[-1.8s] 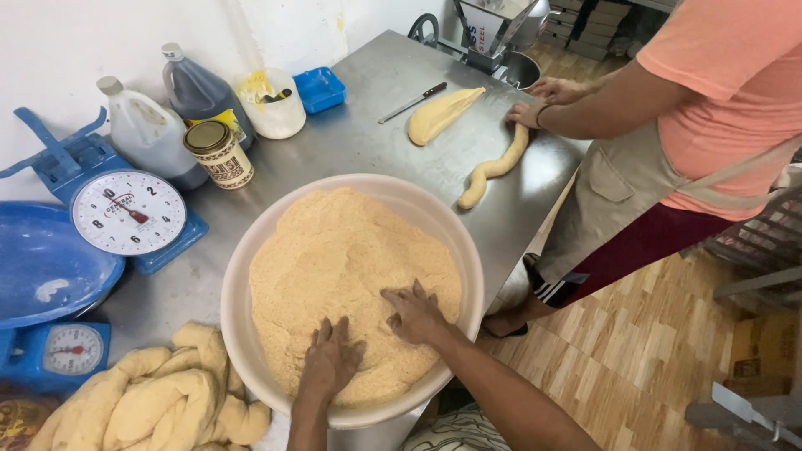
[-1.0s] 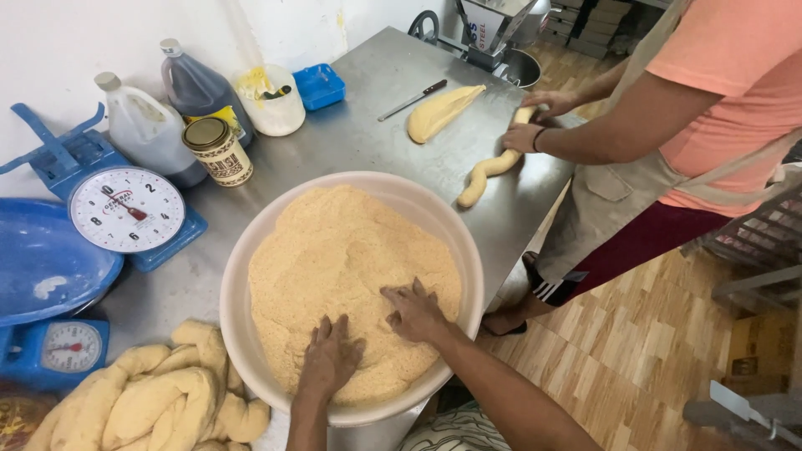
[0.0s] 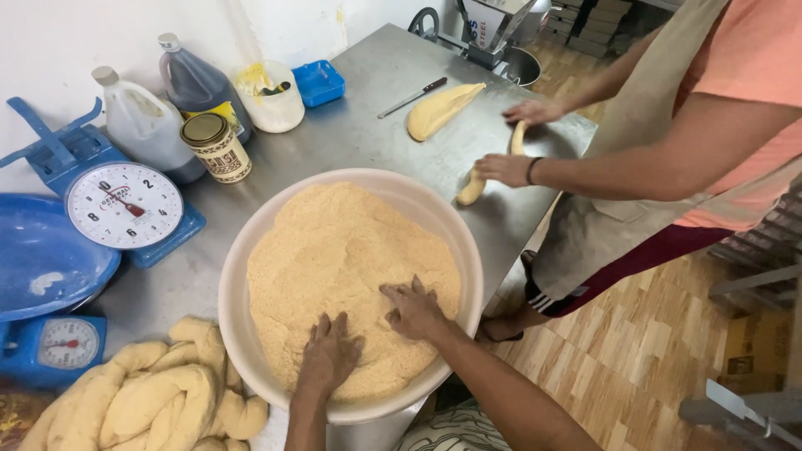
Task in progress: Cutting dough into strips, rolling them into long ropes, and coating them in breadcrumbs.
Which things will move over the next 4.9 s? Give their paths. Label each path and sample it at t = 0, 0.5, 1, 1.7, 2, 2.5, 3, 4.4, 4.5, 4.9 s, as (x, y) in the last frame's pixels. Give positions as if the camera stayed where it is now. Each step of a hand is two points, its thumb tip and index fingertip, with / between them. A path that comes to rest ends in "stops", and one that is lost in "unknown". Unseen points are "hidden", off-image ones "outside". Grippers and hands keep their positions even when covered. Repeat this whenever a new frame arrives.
long dough rope: (516, 144) (516, 144) (516, 144) (305, 271) (319, 312) (320, 308) (331, 332) (297, 312) (286, 302) (306, 324)
left hand: (362, 339)/(343, 313) (363, 339)/(343, 313) (308, 332)/(275, 319) (266, 274)/(275, 287) (253, 266)/(256, 271) (316, 215)/(319, 219) (293, 355)/(280, 365) (292, 312)/(274, 327) (296, 290)/(288, 309) (295, 301)/(285, 317)
right hand: (389, 313)/(382, 286) (389, 313)/(382, 286) (400, 308)/(397, 300) (386, 238)/(377, 259) (397, 215)/(404, 222) (340, 194)/(350, 210) (421, 289)/(427, 285) (410, 296)/(408, 310) (395, 287)/(388, 302) (431, 242)/(429, 240)

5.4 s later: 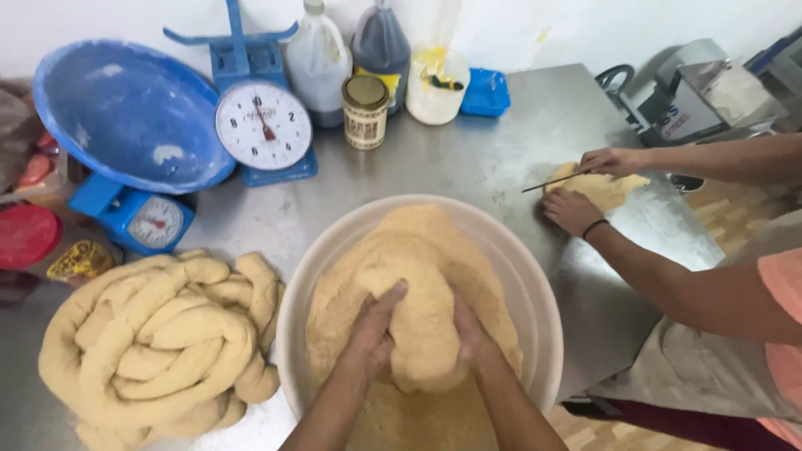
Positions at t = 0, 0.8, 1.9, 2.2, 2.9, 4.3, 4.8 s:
long dough rope: (420, 313) (438, 281) (452, 250) (367, 153) (230, 309) stops
left hand: (409, 282)/(402, 280) (443, 317)/(429, 273) (428, 298)/(417, 266) (270, 239)/(238, 198) outside/(185, 437) (406, 392)/(398, 345) (402, 388)/(396, 345)
right hand: (421, 268)/(418, 284) (452, 302)/(450, 295) (458, 255)/(462, 230) (370, 185)/(398, 149) (385, 355)/(387, 326) (406, 377)/(415, 338) (405, 377)/(414, 337)

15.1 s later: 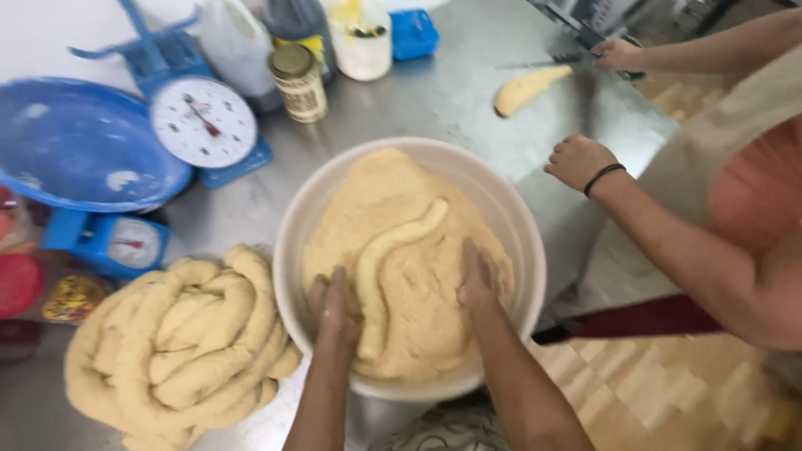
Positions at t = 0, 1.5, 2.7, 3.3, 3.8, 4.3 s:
long dough rope: (372, 261) (377, 313) (382, 278) (376, 238) (370, 243) (385, 176)
left hand: (342, 267)/(343, 277) (357, 276)/(364, 291) (362, 266)/(338, 258) (369, 243)/(349, 238) (390, 249)/(362, 233) (328, 216)/(304, 158)
right hand: (471, 237)/(480, 249) (432, 273)/(420, 283) (450, 236)/(455, 226) (474, 250)/(468, 214) (392, 275)/(374, 229) (367, 235)/(364, 220)

